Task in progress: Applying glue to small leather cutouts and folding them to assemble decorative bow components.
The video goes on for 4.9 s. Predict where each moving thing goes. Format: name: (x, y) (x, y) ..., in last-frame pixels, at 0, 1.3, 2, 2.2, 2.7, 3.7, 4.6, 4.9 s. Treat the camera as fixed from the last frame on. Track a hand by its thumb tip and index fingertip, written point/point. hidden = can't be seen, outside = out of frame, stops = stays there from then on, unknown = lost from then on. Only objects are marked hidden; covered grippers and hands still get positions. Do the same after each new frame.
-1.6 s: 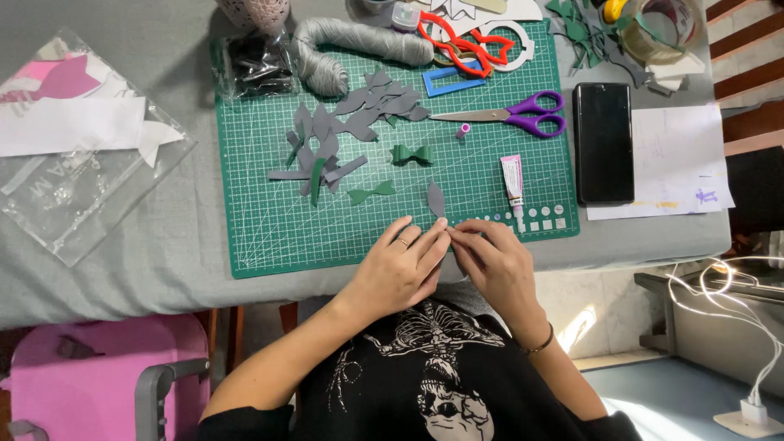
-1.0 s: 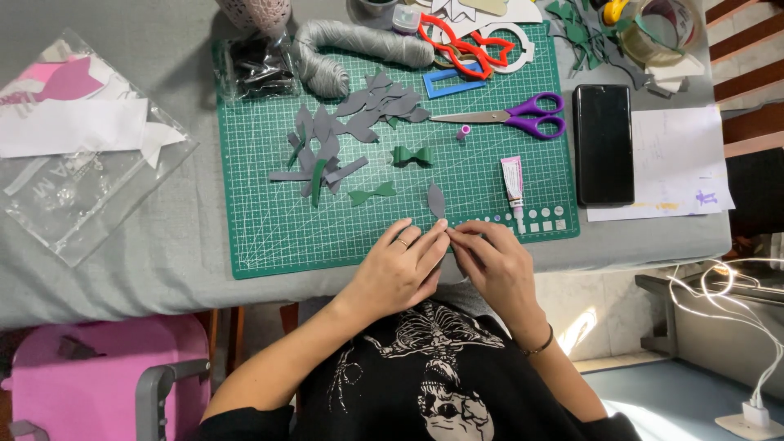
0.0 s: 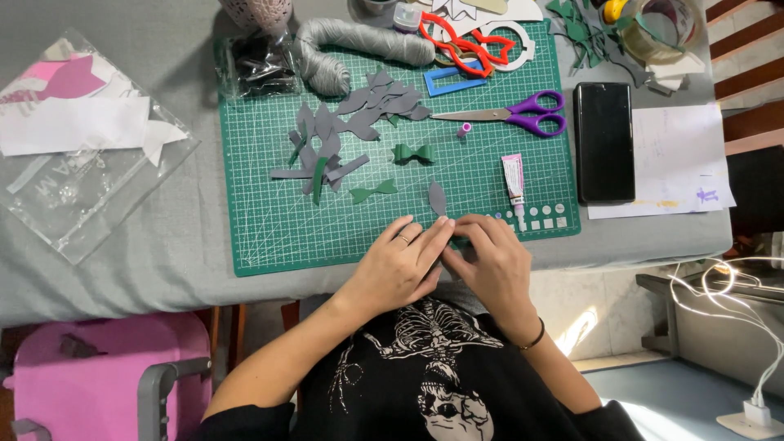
pink glue tube: (514, 185) (514, 185) (534, 189) (529, 199) (498, 206) stops
left hand: (441, 266)/(454, 222) (402, 231)/(416, 225) (439, 259)/(451, 229) (441, 262)/(452, 222) (441, 262)/(456, 227) stops
right hand: (444, 237)/(453, 232) (503, 187)/(487, 178) (519, 189)/(530, 184) (529, 195)/(530, 190) (484, 208)/(492, 201) stops

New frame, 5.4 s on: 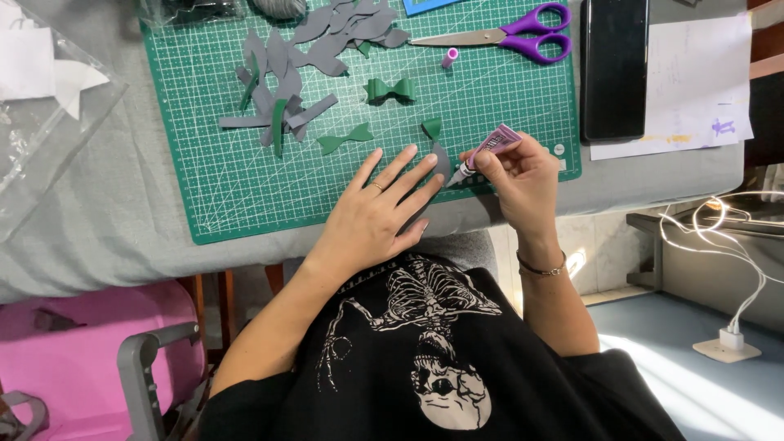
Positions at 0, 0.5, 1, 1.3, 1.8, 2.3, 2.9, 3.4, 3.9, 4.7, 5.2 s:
pink glue tube: (488, 151) (488, 150) (510, 128) (506, 118) stops
green and grey leather bow loop cutout: (438, 152) (439, 152) (436, 141) (433, 133) (438, 165) (438, 175) (439, 176) (433, 171) stops
right hand: (474, 153)/(485, 149) (475, 152)/(485, 152) (509, 123)/(517, 106) (503, 114)/(511, 97) (453, 174)/(447, 167) (450, 188)/(452, 169) (451, 194)/(448, 173) (451, 177)/(454, 175) (446, 173)/(455, 179) stops

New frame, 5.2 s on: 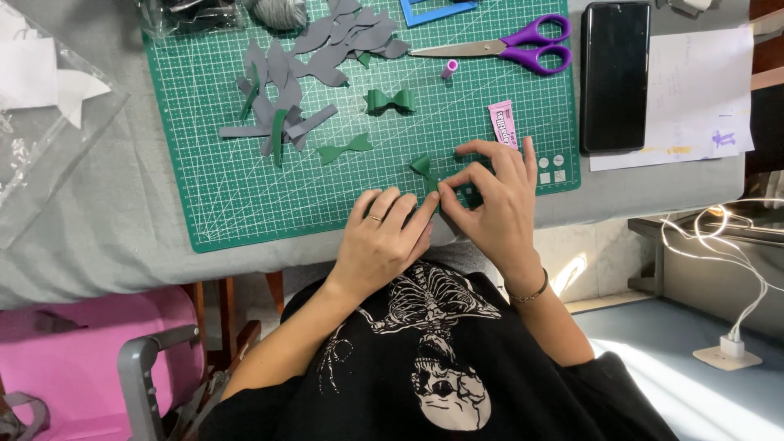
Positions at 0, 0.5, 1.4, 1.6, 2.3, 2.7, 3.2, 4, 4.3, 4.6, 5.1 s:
left hand: (431, 222)/(434, 198) (429, 222)/(440, 192) (430, 221)/(438, 196) (432, 224)/(440, 196) (430, 223)/(439, 195) (428, 225)/(438, 196) (430, 222)/(440, 195) (429, 223)/(439, 195) (427, 222)/(440, 195) (428, 227)/(442, 188) (428, 229)/(435, 177)
right hand: (442, 182)/(450, 188) (442, 181)/(449, 186) (389, 291)/(378, 286) (384, 298)/(364, 291) (365, 317)/(342, 320) (380, 306)/(367, 305) (370, 324)/(348, 316) (388, 302)/(356, 306) (398, 299)/(378, 294) (422, 248)/(428, 243) (438, 204)/(440, 190)

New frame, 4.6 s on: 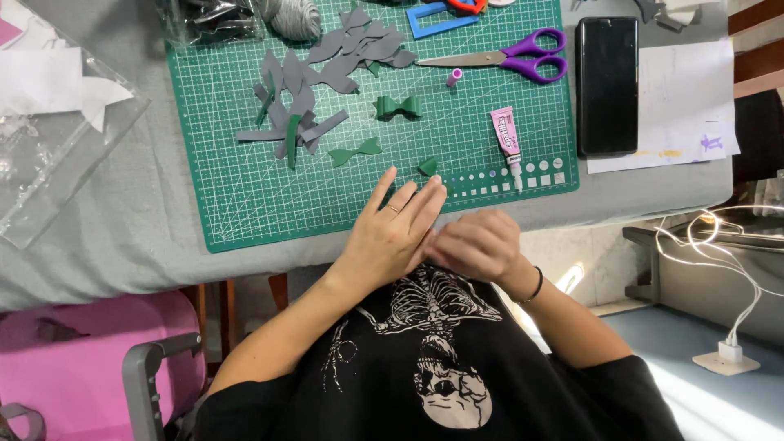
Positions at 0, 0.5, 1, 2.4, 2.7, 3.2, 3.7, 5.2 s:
pink glue tube: (507, 142) (507, 142) (507, 142) (504, 136) (506, 125) (476, 157) (437, 161) (419, 159)
green and grey leather bow loop cutout: (430, 170) (430, 172) (431, 174) (437, 154) stops
flat green leather bow tail cutout: (355, 152) (355, 152) (355, 152) (370, 152) (389, 173) (382, 185) stops
left hand: (435, 226)/(448, 187) (434, 229)/(442, 177) (457, 254)/(438, 171) (363, 174)/(362, 149) (374, 186)/(382, 168) (374, 217)/(371, 198) (430, 250)/(400, 187) (438, 248)/(402, 182)
right hand: (428, 247)/(434, 242) (444, 204)/(445, 191) (438, 200)/(443, 189) (492, 148)/(511, 132) (509, 132)/(513, 127) (490, 158)/(490, 140) (430, 164)/(433, 155) (409, 161)/(418, 159)

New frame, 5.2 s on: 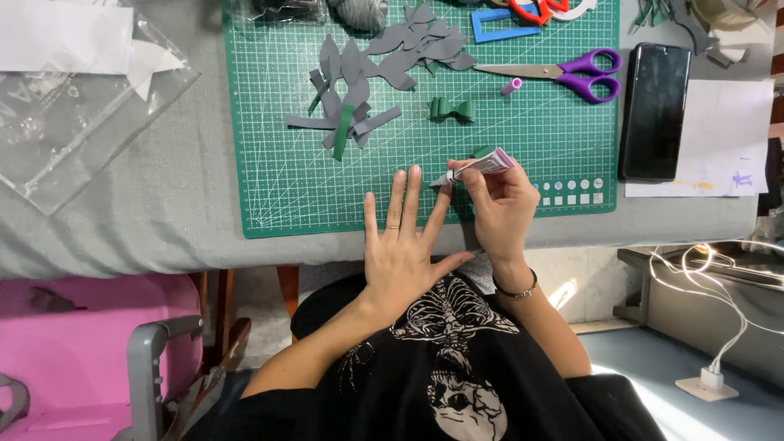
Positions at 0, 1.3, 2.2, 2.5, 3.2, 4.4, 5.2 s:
pink glue tube: (478, 167) (559, 148) stops
green and grey leather bow loop cutout: (483, 153) (483, 153) (504, 169) (478, 169) (435, 187) stops
left hand: (479, 256)/(451, 187) (470, 250)/(460, 186) (488, 171)/(483, 167) (468, 197)/(477, 148) (423, 192)/(427, 177) (417, 187)/(422, 182) (426, 202)/(428, 180)
right hand: (462, 167)/(469, 166) (553, 141)/(569, 117) (520, 173)/(524, 159) (497, 171)/(500, 151) (453, 193)/(453, 184) (449, 190)/(445, 186) (446, 190)/(443, 186)

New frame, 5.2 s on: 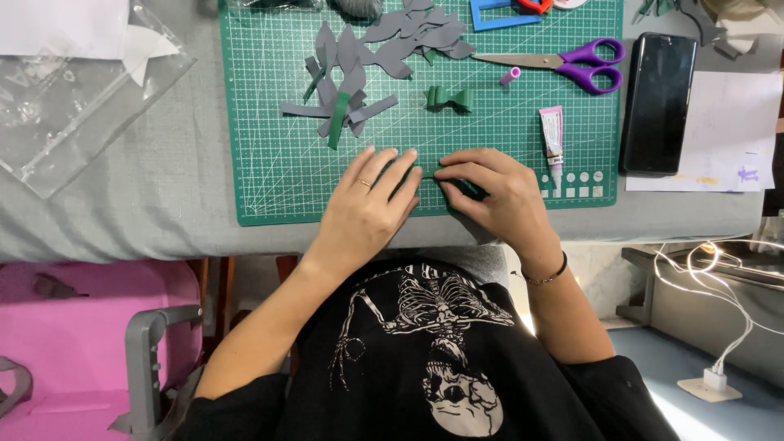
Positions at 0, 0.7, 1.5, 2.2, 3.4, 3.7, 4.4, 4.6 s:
green and grey leather bow loop cutout: (429, 173) (435, 176) (429, 173) hidden hidden hidden (431, 132) (429, 131)
left hand: (421, 192)/(422, 170) (438, 212)/(428, 169) (433, 212)/(426, 168) (423, 155)/(420, 160) (421, 163)/(422, 129) (427, 171)/(424, 130) (422, 169)/(424, 129) (419, 167)/(423, 128)
right hand: (441, 181)/(438, 176) (445, 185)/(440, 176) (440, 184)/(433, 175) (437, 160)/(434, 161) (443, 145)/(435, 135) (444, 146)/(435, 136) (420, 86)/(418, 77) (405, 68)/(404, 64)

